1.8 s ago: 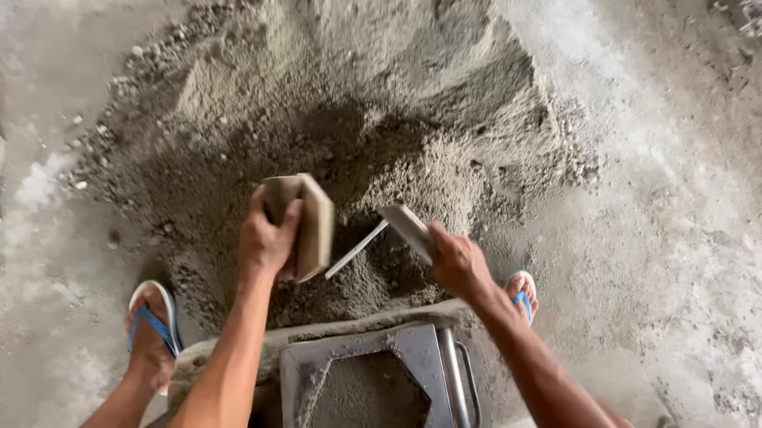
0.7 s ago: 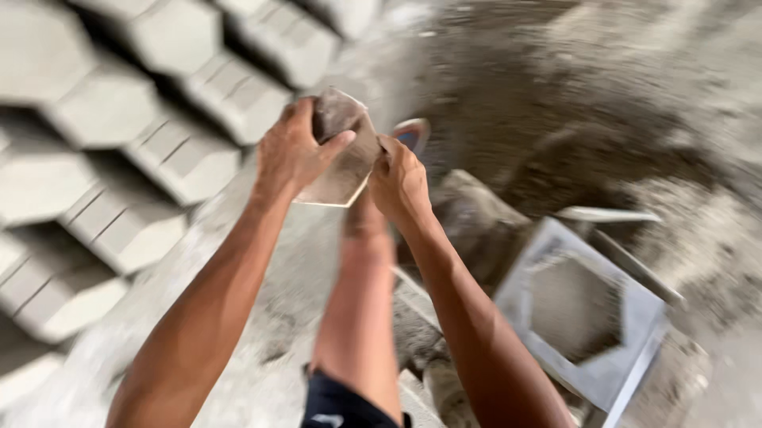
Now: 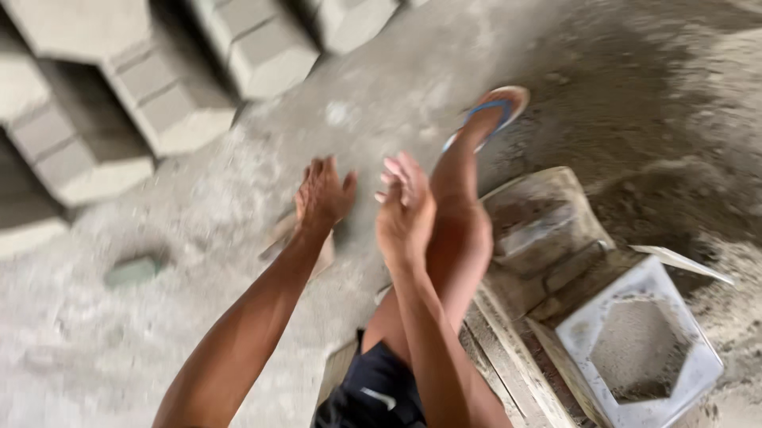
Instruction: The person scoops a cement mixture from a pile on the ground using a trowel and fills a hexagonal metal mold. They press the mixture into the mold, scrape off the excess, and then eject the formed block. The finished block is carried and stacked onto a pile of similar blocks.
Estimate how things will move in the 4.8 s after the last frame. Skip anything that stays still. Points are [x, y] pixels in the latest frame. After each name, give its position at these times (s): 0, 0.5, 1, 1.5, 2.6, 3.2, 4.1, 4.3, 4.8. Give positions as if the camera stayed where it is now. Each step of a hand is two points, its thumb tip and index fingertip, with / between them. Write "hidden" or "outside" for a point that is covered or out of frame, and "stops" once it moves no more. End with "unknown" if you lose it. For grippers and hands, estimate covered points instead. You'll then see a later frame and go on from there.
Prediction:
hexagonal wooden tamper: [298, 244] [368, 248] hidden hidden hidden hidden hidden hidden hidden
hexagonal metal press lid: [532, 228] [528, 222] [535, 171] [528, 178] [507, 200] [507, 200] hidden hidden hidden
left hand: [358, 183]/[339, 173] [573, 245]/[555, 212] [606, 183]/[597, 176] [581, 199]/[583, 182] [668, 343]/[682, 298] [684, 419]/[698, 375] outside outside outside
right hand: [406, 190]/[408, 167] [664, 271]/[667, 251] [698, 266]/[696, 240] [705, 253]/[685, 230] [715, 383]/[743, 382] outside outside outside outside

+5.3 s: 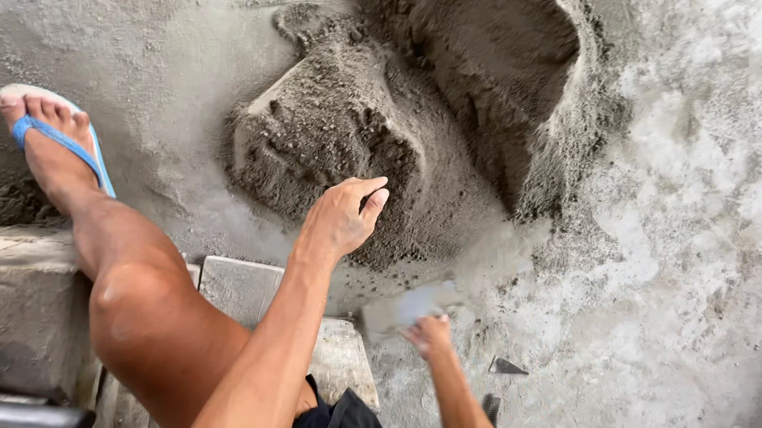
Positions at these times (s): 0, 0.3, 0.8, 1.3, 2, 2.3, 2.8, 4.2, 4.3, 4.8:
rectangular steel trowel: [412, 309] [396, 248] [318, 298] [331, 301] [404, 238] [359, 264] [397, 210] outside outside outside
left hand: [382, 195]/[384, 184] [340, 191]/[350, 183] [295, 191]/[315, 188] [306, 198]/[320, 196] [332, 187]/[343, 190] [343, 192]/[353, 196] [312, 174]/[331, 169] outside outside outside
right hand: [423, 318]/[431, 314] [399, 258]/[420, 250] [342, 297]/[342, 301] [361, 306]/[360, 314] [401, 267]/[410, 259] [357, 281]/[357, 280] [390, 230]/[403, 231] outside outside outside

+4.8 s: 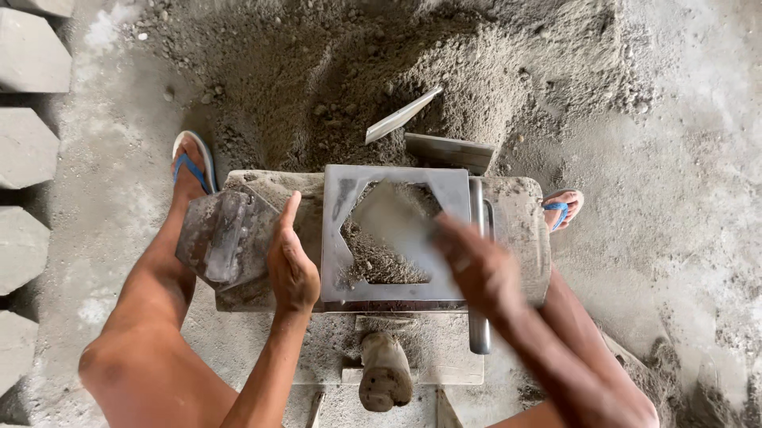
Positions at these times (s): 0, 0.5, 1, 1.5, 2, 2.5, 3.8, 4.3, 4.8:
rectangular steel trowel: [411, 235] [438, 196] [440, 215] outside outside outside [425, 207] [436, 217] [435, 182]
left hand: [283, 238]/[298, 199] [363, 238]/[338, 205] [381, 219]/[367, 182] outside outside outside [332, 233]/[329, 195] [272, 233]/[273, 193] [346, 222]/[338, 187]
right hand: [421, 257]/[408, 251] [451, 195]/[464, 168] [461, 225]/[472, 219] outside outside outside [442, 195]/[441, 171] [451, 229]/[453, 215] [438, 178]/[446, 153]

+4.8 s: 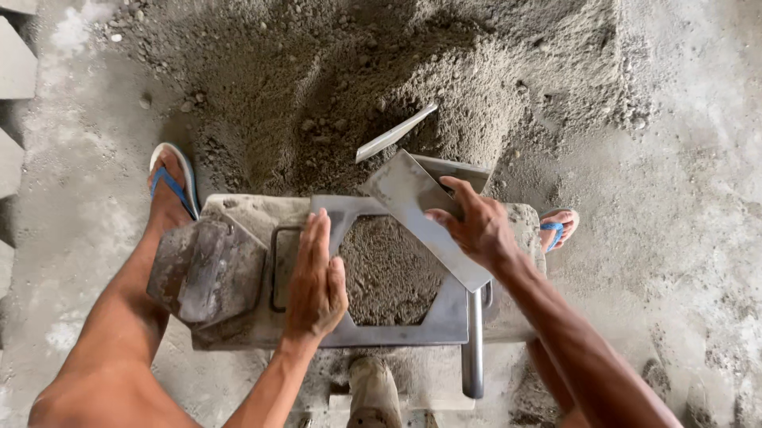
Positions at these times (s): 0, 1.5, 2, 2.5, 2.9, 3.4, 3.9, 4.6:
hexagonal metal press lid: [207, 270] [207, 270] [207, 270] [214, 276] [233, 274] [408, 276] stops
rectangular steel trowel: [431, 220] outside hidden hidden hidden hidden hidden hidden
steel rod: [473, 311] [473, 311] [473, 311] [473, 311] [473, 311] [480, 309] [483, 307] [540, 294]
left hand: [336, 267]/[328, 228] [704, 422]/[698, 420] [379, 297]/[378, 293] [236, 264]/[205, 270] [257, 274]/[229, 254] [436, 304]/[430, 268] [429, 302]/[423, 270] [429, 322]/[413, 243]
right hand: [434, 216]/[443, 189] [656, 420]/[659, 413] [407, 318]/[397, 294] [281, 305]/[274, 285] [524, 311]/[526, 299] [501, 322]/[493, 316] [508, 313]/[505, 297] [530, 332]/[532, 281]

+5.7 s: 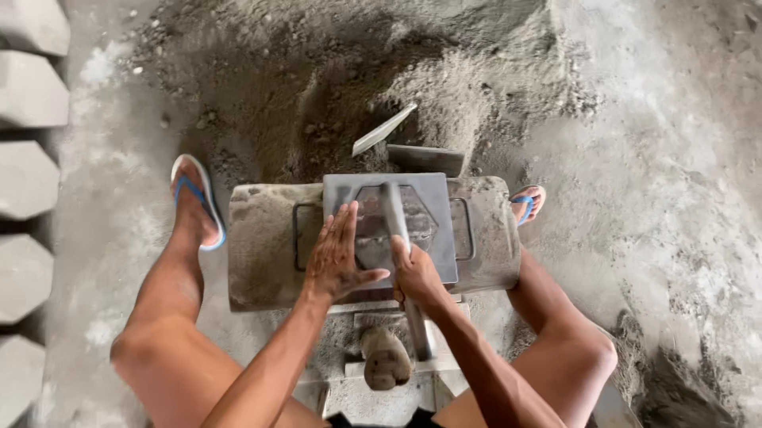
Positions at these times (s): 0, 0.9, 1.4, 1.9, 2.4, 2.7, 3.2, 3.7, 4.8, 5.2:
steel rod: [406, 269] [419, 274] [403, 269] [415, 260] [423, 278] [430, 256] [407, 264] [416, 276] [520, 233] [516, 243]
left hand: [390, 286]/[356, 217] [395, 284]/[357, 213] [384, 269]/[358, 213] [392, 284]/[356, 216] [395, 284]/[358, 215] [390, 268]/[353, 211] [387, 271]/[349, 213] [392, 269]/[353, 211] [402, 184]/[410, 174] [300, 218]/[303, 234]
right hand: [397, 246]/[396, 275] [413, 245]/[414, 270] [385, 258]/[389, 283] [401, 253]/[405, 279] [410, 257]/[412, 284] [417, 238]/[414, 265] [394, 261]/[402, 286] [404, 257]/[411, 286] [510, 238]/[527, 229] [456, 209]/[452, 206]

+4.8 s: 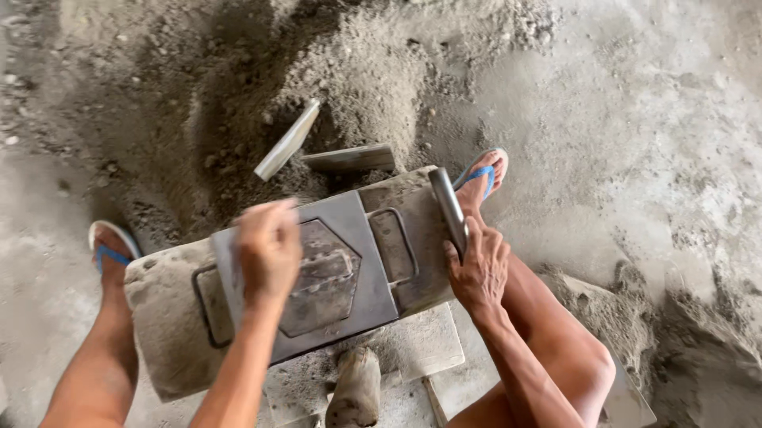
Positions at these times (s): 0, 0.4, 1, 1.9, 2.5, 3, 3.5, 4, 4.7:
hexagonal metal press lid: [310, 276] [300, 282] [302, 270] outside outside outside outside outside outside
square metal mold with hexagonal cavity: [305, 278] [301, 285] [302, 271] outside outside outside outside [366, 384] outside
left hand: [289, 229]/[295, 215] [194, 288]/[209, 300] [198, 265]/[212, 283] [244, 421]/outside outside [243, 427]/outside outside [273, 389]/[286, 395] outside
right hand: [447, 252]/[466, 235] [381, 226]/[378, 222] [375, 213]/[371, 213] [444, 355]/[424, 369] [443, 366]/[426, 373] [439, 366]/[416, 384] [445, 373]/[425, 389] [438, 337]/[441, 332] outside

